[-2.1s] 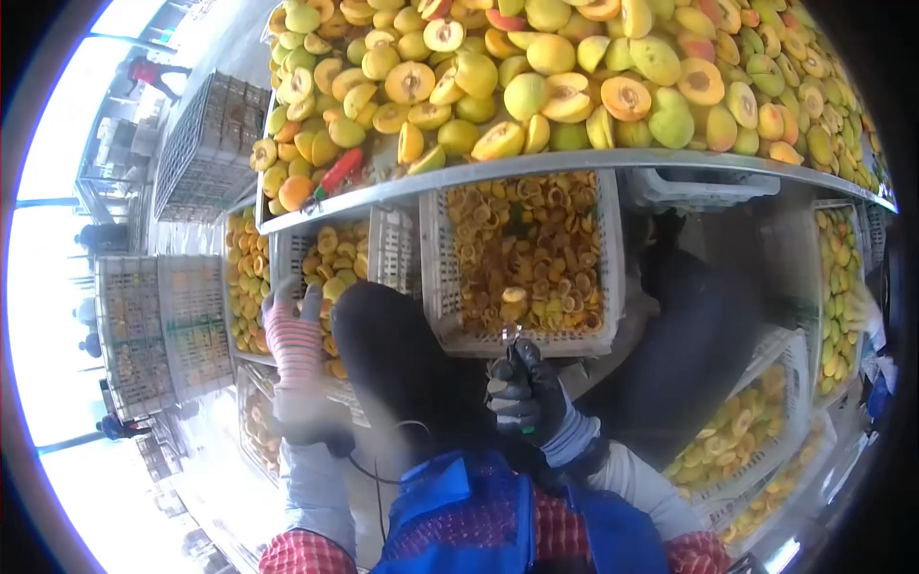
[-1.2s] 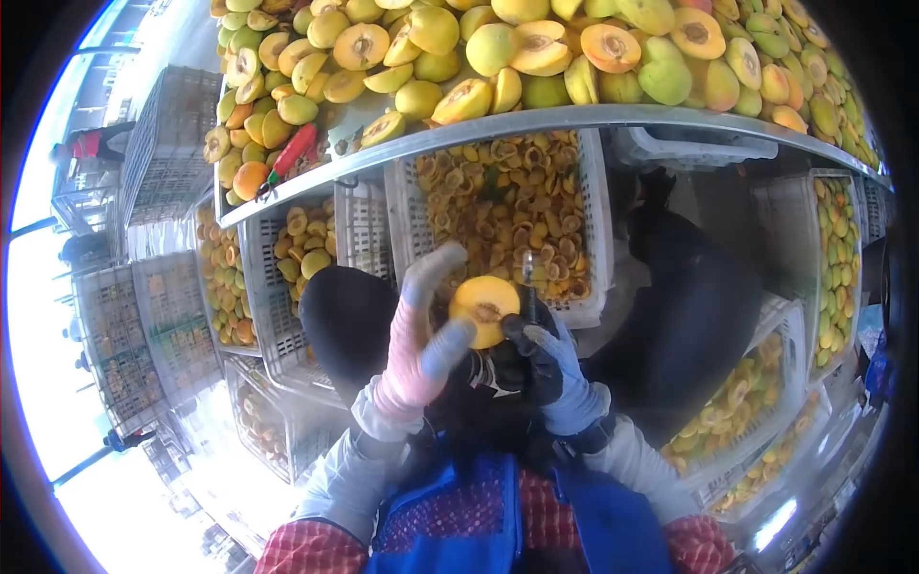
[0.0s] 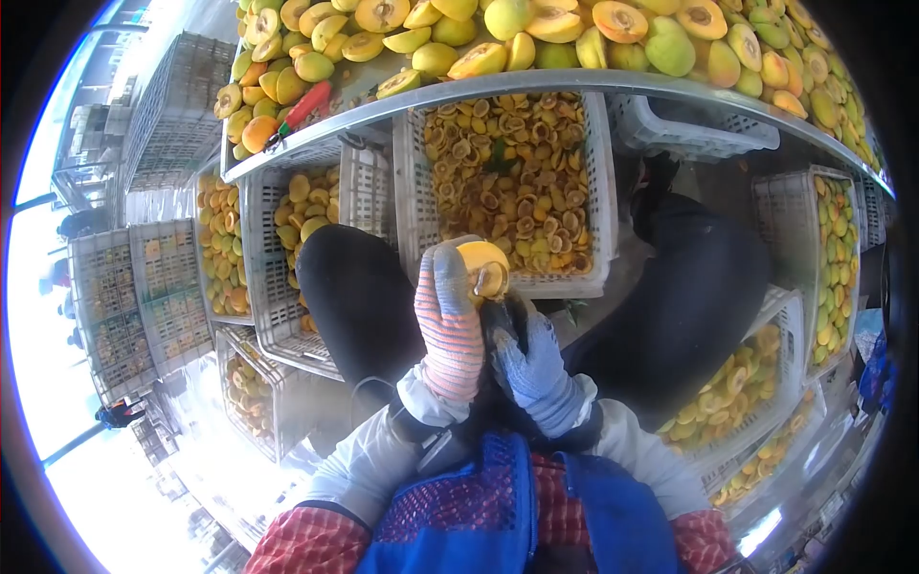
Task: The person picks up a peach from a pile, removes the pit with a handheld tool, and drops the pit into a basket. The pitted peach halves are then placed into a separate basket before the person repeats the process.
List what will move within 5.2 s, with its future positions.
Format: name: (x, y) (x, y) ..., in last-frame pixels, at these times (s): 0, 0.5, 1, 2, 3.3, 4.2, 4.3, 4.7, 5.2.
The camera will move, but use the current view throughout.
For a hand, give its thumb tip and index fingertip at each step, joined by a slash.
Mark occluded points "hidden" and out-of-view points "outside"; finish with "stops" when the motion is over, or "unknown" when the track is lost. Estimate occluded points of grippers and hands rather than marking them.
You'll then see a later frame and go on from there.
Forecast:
metal pitting tool with dark handle: (494, 301) (496, 314) (498, 311) (507, 287) (488, 294) (479, 317) (482, 315) (484, 312) (529, 291)
yellow peach half: (482, 270) (489, 282) (489, 279) (277, 238) hidden hidden hidden hidden hidden
yellow-green peach half: (399, 82) (399, 82) (399, 82) (399, 82) (488, 261) (484, 284) (489, 283) (489, 277) (470, 284)
left hand: (444, 256)/(473, 248) (461, 263)/(482, 262) (468, 258)/(488, 257) (280, 244)/(259, 239) (465, 226)/(493, 236) (469, 251)/(499, 264) (470, 248)/(503, 265) (473, 243)/(501, 257) (448, 248)/(486, 265)
right hand: (486, 333)/(493, 297) (486, 346)/(487, 307) (488, 337)/(488, 304) (522, 281)/(502, 321) (475, 327)/(487, 290) (496, 305)/(485, 355) (497, 305)/(495, 355) (504, 298)/(491, 345) (537, 282)/(528, 322)

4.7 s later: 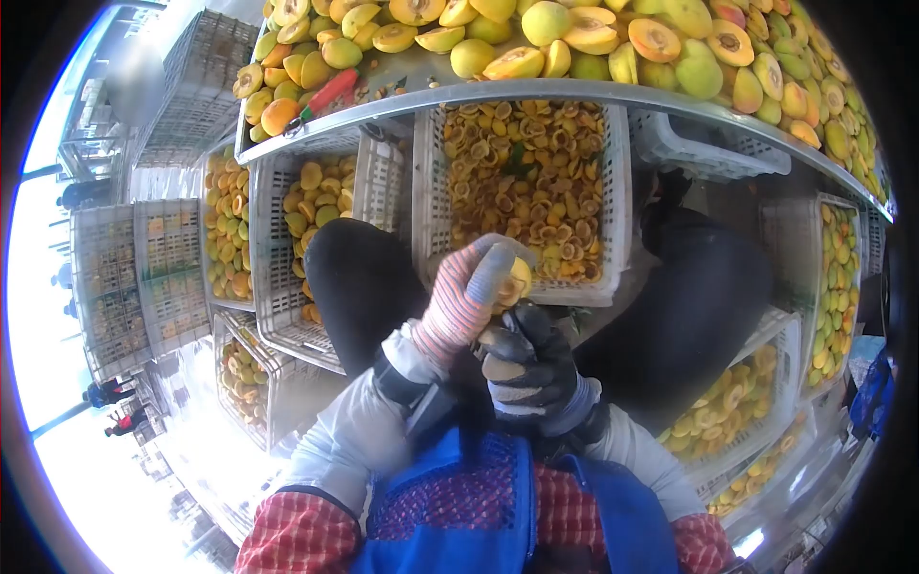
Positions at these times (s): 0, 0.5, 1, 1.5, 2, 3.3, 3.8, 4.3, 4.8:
metal pitting tool with dark handle: (508, 314) (552, 296) (525, 272) (538, 252) (554, 252) (514, 297) (514, 319) (512, 319) (502, 323)
yellow-green peach half: (514, 280) (493, 286) hidden hidden hidden hidden hidden hidden hidden
yellow peach half: hidden hidden hidden hidden outside (515, 271) (520, 290) (515, 291) (509, 296)
left hand: (502, 245)/(525, 261) (474, 248)/(510, 267) (345, 95)/(326, 78) outside (445, 15)/outside (488, 255)/(513, 244) (510, 249)/(526, 267) (520, 267)/(510, 272) (491, 254)/(520, 288)
right hand: (527, 302)/(516, 347) (560, 288)/(551, 326) (532, 275)/(509, 305) (538, 260)/(514, 279) (556, 255)/(530, 277) (504, 328)/(508, 300) (517, 342)/(499, 328) (523, 319)/(510, 366) (515, 316)/(515, 365)

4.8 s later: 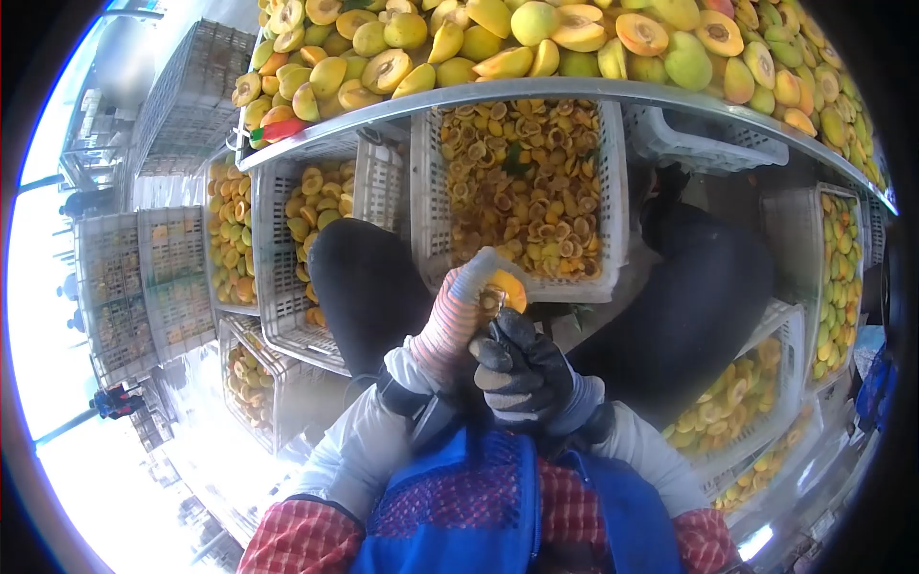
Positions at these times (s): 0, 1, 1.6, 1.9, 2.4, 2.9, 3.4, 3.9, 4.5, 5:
metal pitting tool with dark handle: (495, 319) (532, 253) (553, 241) (571, 225) (539, 240) (567, 238) (586, 223) (524, 270) (524, 307) (520, 303)
yellow-green peach half: (415, 82) (415, 82) (431, 60) (491, 166) (514, 146) (516, 152) (536, 171) (514, 242) (522, 271) (521, 275)
left hand: (484, 252)/(514, 284) (430, 76)/(409, 70) (459, 65)/(438, 45) (513, 177)/(511, 112) (518, 245)/(526, 237) (524, 157)/(511, 150) (550, 157)/(529, 146) (507, 231)/(508, 215) (505, 245)/(521, 248) (531, 243)/(537, 255)
right hand: (509, 311)/(509, 360) (538, 255)/(513, 291) (554, 244)/(524, 264) (571, 236)/(537, 252) (536, 259)/(519, 257) (556, 249)/(535, 262) (588, 238)/(566, 240) (528, 296)/(528, 268) (515, 321)/(509, 300) (530, 299)/(502, 337)

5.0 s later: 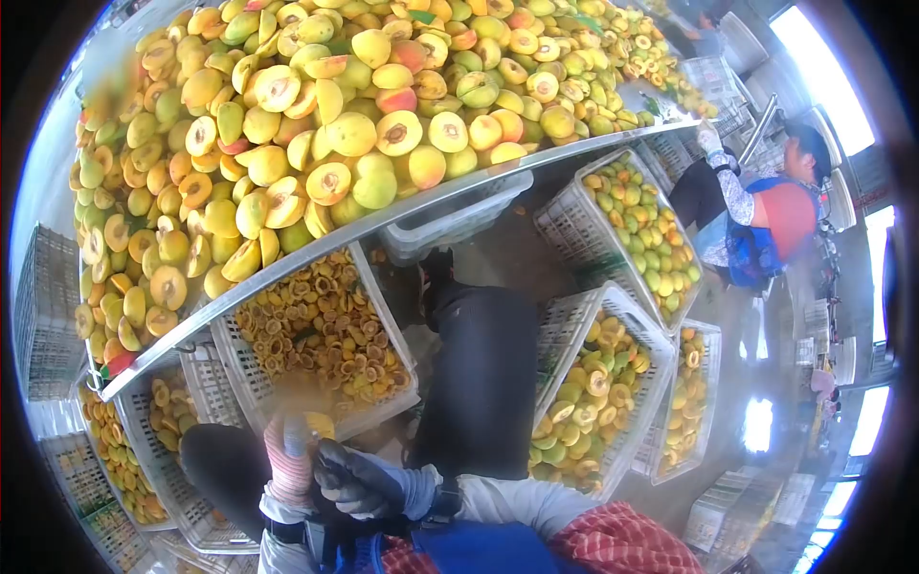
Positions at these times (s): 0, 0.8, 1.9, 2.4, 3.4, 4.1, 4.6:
metal pitting tool with dark handle: (322, 449) (312, 459) (336, 389) (328, 391) (329, 454) (338, 453) (323, 456)
orange-yellow peach half: (168, 287) (168, 287) (174, 284) (296, 411) (313, 432) stops
peach pit with yellow flesh: hidden hidden hidden (291, 408) (309, 442) (315, 443) hidden
left hand: (296, 411)/(316, 411) (284, 417)/(324, 422) (183, 288)/(160, 269) (260, 400)/(284, 388) (284, 423)/(296, 416) (297, 419)/(307, 413) (305, 421)/(312, 414)
right hand: (328, 443)/(322, 478) (327, 449)/(336, 484) (335, 394)/(324, 406) (327, 425)/(323, 411) (332, 477)/(325, 448) (345, 471)/(332, 451) (334, 459)/(337, 485)

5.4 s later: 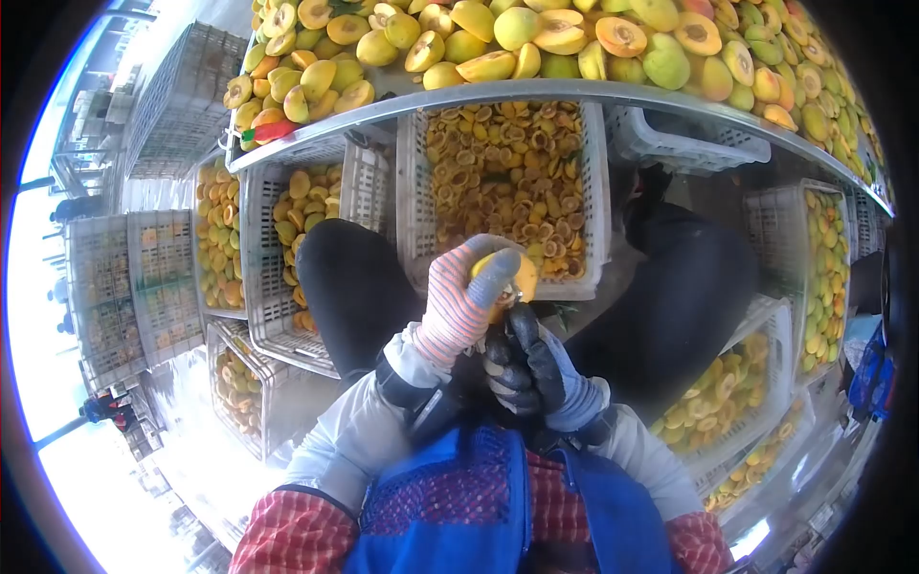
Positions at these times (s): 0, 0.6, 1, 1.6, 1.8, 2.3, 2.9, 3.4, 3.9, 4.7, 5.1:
metal pitting tool with dark handle: (511, 311) (511, 312) (505, 320) (523, 298) (506, 284) (509, 213) (515, 229) (533, 216) (490, 216) (473, 287) (479, 282)
orange-yellow peach half: (508, 278) (521, 285) (518, 288) (377, 274) hidden hidden hidden hidden hidden hidden hidden
yellow peach half: (317, 79) (317, 79) (317, 79) (317, 79) (317, 79) hidden hidden (320, 107) (438, 199) (467, 250) (471, 247)
peach pit with yellow flesh: hidden hidden hidden (522, 276) (505, 260) (504, 194) (515, 210) (538, 203) (524, 175) hidden hidden
left hand: (513, 258)/(518, 256) (498, 257)/(528, 272) (508, 265)/(519, 269) (336, 250)/(361, 245) (296, 161)/(264, 147) (336, 80)/(320, 66) (353, 84)/(330, 70) (326, 127)/(328, 89) (447, 194)/(433, 168) (447, 231)/(453, 221) (451, 229)/(455, 219)
right hand: (529, 317)/(502, 353) (523, 314)/(510, 353) (523, 314)/(524, 362) (537, 293)/(523, 330) (523, 281)/(498, 311) (516, 215)/(471, 247) (522, 229)/(491, 259) (537, 218)/(509, 241) (496, 236)/(474, 228) (469, 314)/(470, 288) (474, 308)/(475, 273)

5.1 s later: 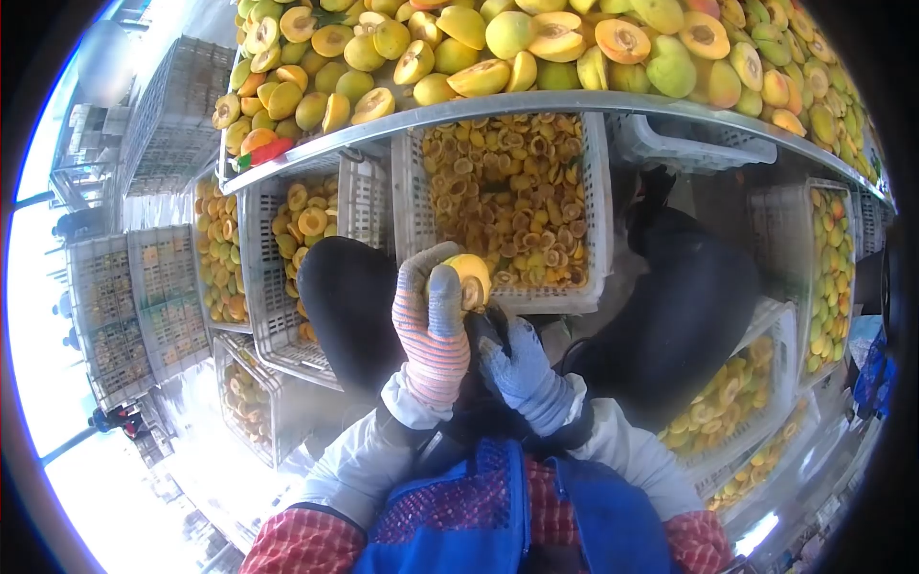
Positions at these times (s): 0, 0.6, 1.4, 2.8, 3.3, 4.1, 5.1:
metal pitting tool with dark handle: (477, 313) (483, 322) (483, 351) (504, 272) (502, 253) (453, 330) (475, 332)
yellow peach half: (467, 281) (465, 298) (481, 322) hidden hidden hidden hidden
small yellow peach half: (335, 112) (335, 112) (335, 112) (329, 101) (462, 268) (438, 308) (467, 313)
left hand: (445, 268)/(450, 252) (483, 280)/(489, 272) (454, 288)/(497, 293) (340, 112)/(323, 94) (452, 303)/(449, 237) (399, 301)/(428, 277) (467, 281)/(484, 291)
right hand: (472, 341)/(473, 303) (496, 338)/(469, 346) (498, 336)/(492, 388) (513, 276)/(488, 311) (480, 291)/(470, 274) (455, 359)/(466, 318) (470, 353)/(474, 319)

